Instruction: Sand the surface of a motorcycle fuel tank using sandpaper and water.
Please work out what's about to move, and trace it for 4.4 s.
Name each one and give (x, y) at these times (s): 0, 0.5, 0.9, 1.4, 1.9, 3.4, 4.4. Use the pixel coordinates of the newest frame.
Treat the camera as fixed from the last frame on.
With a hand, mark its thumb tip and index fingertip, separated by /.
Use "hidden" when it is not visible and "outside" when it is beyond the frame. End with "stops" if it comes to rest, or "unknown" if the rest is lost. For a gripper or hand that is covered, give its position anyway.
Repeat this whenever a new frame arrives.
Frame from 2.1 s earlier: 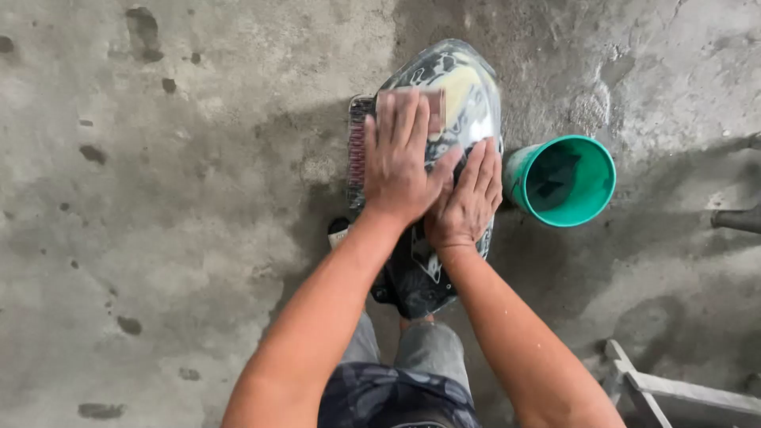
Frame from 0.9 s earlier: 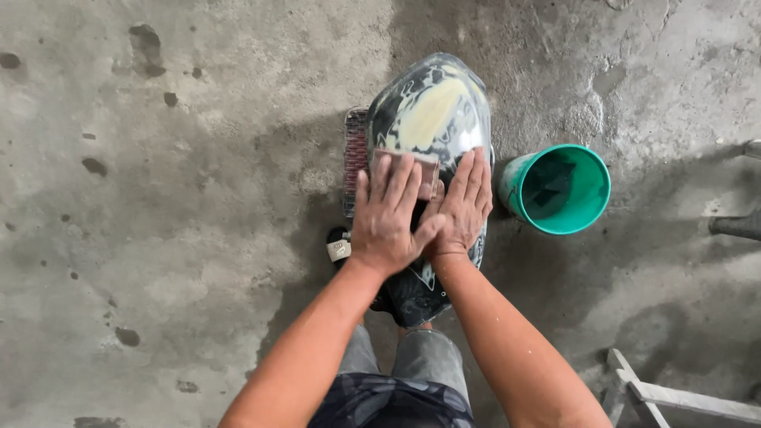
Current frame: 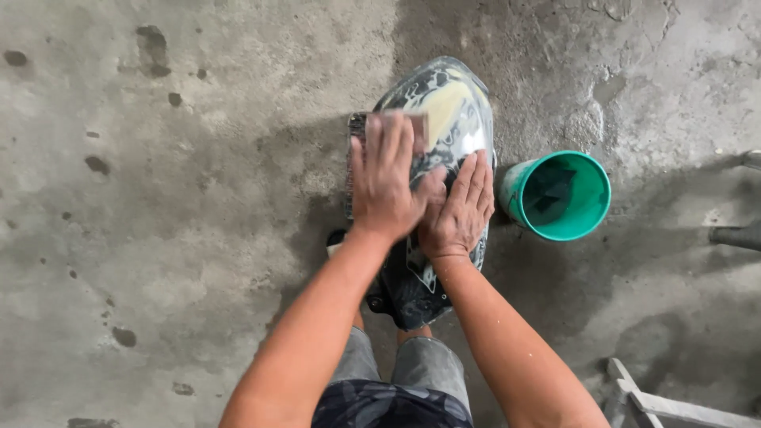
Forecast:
folded reddish-brown sandpaper: (397, 132) (408, 178) (397, 172) (393, 130) (394, 158) (398, 160) (412, 118)
left hand: (443, 170)/(403, 119) (446, 225)/(416, 173) (435, 213)/(403, 164) (434, 163)/(394, 119) (439, 194)/(393, 147) (439, 199)/(398, 152) (454, 159)/(415, 108)

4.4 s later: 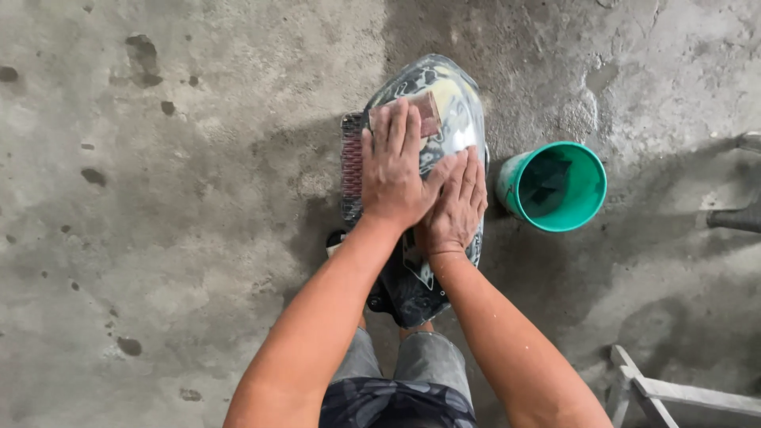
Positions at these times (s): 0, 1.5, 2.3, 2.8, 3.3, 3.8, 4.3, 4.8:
folded reddish-brown sandpaper: (407, 118) (419, 119) (392, 164) (374, 180) (385, 170) (417, 137) (401, 156) (365, 174)
left hand: (451, 157)/(410, 107) (458, 171)/(428, 109) (377, 236)/(408, 174) (363, 254)/(388, 189) (378, 234)/(404, 170) (417, 204)/(435, 143) (395, 224)/(420, 161) (357, 242)/(381, 180)
right hand: (432, 185)/(465, 154) (396, 195)/(460, 152) (378, 215)/(429, 182) (422, 200)/(466, 197) (411, 195)/(456, 196) (405, 203)/(450, 199) (395, 205)/(439, 197) (401, 200)/(443, 191)

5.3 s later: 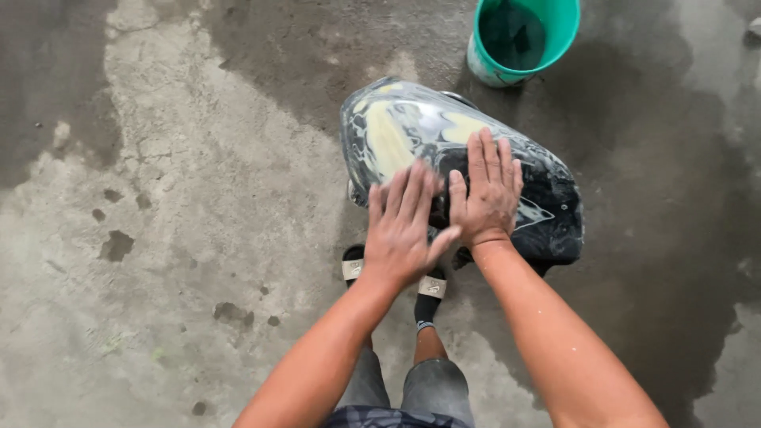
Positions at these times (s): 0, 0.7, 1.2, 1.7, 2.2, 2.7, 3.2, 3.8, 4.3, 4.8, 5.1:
folded reddish-brown sandpaper: (411, 185) (405, 187) (409, 189) (404, 158) (394, 128) (405, 139) (402, 159) (407, 191) (400, 154) (406, 202) (416, 160)
left hand: (458, 224)/(426, 168) (449, 230)/(417, 175) (454, 239)/(421, 183) (451, 199)/(416, 148) (448, 169)/(406, 120) (455, 184)/(419, 133) (452, 197)/(417, 146) (450, 233)/(419, 179) (441, 199)/(412, 144) (449, 241)/(422, 189) (458, 204)/(435, 155)
right hand: (454, 175)/(475, 135) (451, 175)/(474, 137) (451, 176)/(474, 136) (442, 182)/(474, 139) (442, 181)/(474, 140) (449, 182)/(476, 141) (450, 182)/(477, 142) (449, 182)/(479, 143) (445, 182)/(483, 139) (456, 169)/(490, 141) (453, 174)/(487, 145)

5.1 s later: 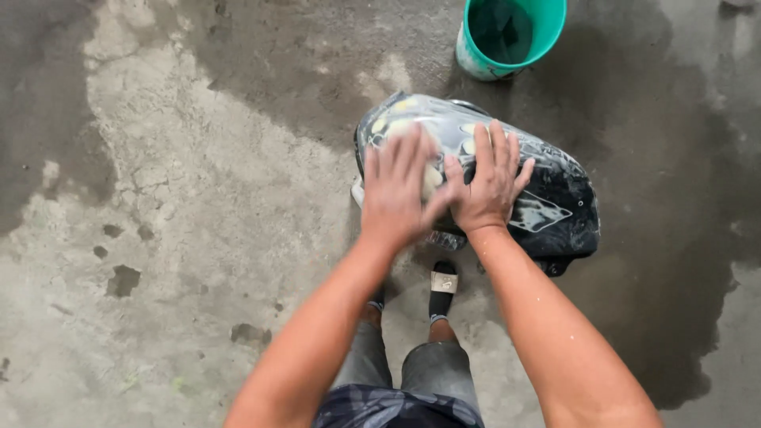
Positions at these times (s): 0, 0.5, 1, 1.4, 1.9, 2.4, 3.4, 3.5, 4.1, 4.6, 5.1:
folded reddish-brown sandpaper: (407, 147) (404, 184) (406, 196) (399, 172) (403, 176) (401, 182) (394, 183) (394, 184) (411, 197) (419, 196) (474, 150)
left hand: (452, 188)/(426, 141) (452, 227)/(421, 177) (448, 240)/(421, 187) (441, 216)/(413, 164) (444, 218)/(415, 165) (447, 219)/(420, 169) (386, 193)/(388, 162) (388, 192)/(389, 160) (402, 203)/(406, 180) (410, 202)/(413, 191) (482, 171)/(481, 149)
right hand: (448, 159)/(480, 127) (453, 157)/(478, 126) (451, 160)/(479, 128) (449, 159)/(476, 125) (453, 160)/(477, 126) (452, 161)/(477, 125) (449, 191)/(460, 200) (438, 207)/(451, 216) (419, 207)/(431, 195) (418, 220)/(456, 171) (464, 209)/(495, 126)

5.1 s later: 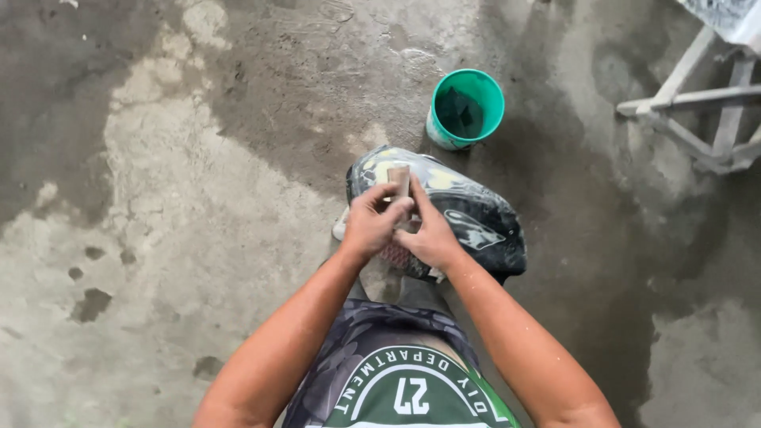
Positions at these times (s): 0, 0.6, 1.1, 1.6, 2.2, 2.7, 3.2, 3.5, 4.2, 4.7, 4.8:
folded reddish-brown sandpaper: (398, 189) (411, 198) (416, 194) (421, 194) (413, 195) (417, 195) (426, 187) (425, 189) (404, 216) (409, 239) (372, 224)
left hand: (405, 204)/(404, 189) (406, 201)/(405, 191) (383, 190)/(377, 181) (400, 194)/(388, 175) (405, 192)/(404, 174) (410, 194)/(410, 179) (397, 186)/(384, 155) (407, 185)/(395, 158) (404, 207)/(414, 201) (408, 249)/(410, 231) (379, 235)/(378, 213)
right hand: (393, 235)/(415, 173) (424, 198)/(431, 174) (438, 195)/(425, 181) (435, 198)/(427, 184) (437, 197)/(425, 177) (428, 195)/(414, 191) (427, 204)/(416, 188) (429, 205)/(417, 188) (407, 253)/(411, 198) (428, 250)/(434, 226) (435, 242)/(449, 198)

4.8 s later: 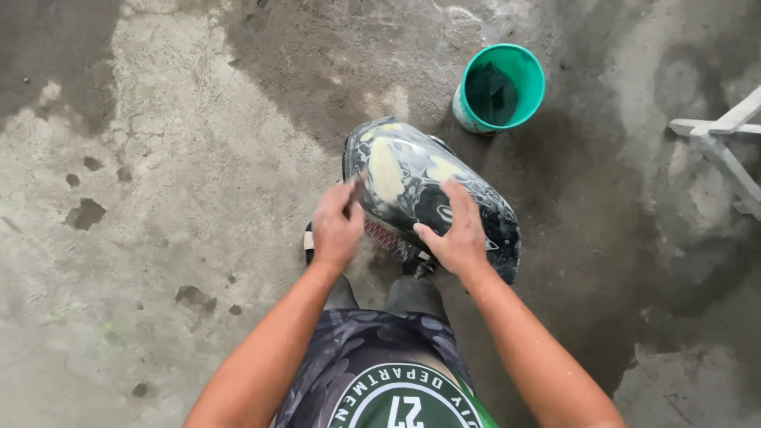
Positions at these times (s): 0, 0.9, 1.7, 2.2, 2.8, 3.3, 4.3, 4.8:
folded reddish-brown sandpaper: (354, 194) (392, 151) (393, 147) (370, 133) (373, 164) (386, 182) (371, 146) (372, 124)
left hand: (360, 208)/(364, 183) (411, 181)/(393, 146) (431, 184)/(398, 133) (423, 154)/(377, 119) (426, 196)/(375, 158) (433, 218)/(384, 178) (421, 169)/(372, 132) (422, 152)/(373, 116)
right hand: (419, 228)/(445, 184) (402, 209)/(432, 149) (409, 216)/(426, 149) (401, 223)/(422, 152) (415, 209)/(426, 152) (401, 221)/(426, 152) (401, 225)/(425, 151) (396, 220)/(426, 147)

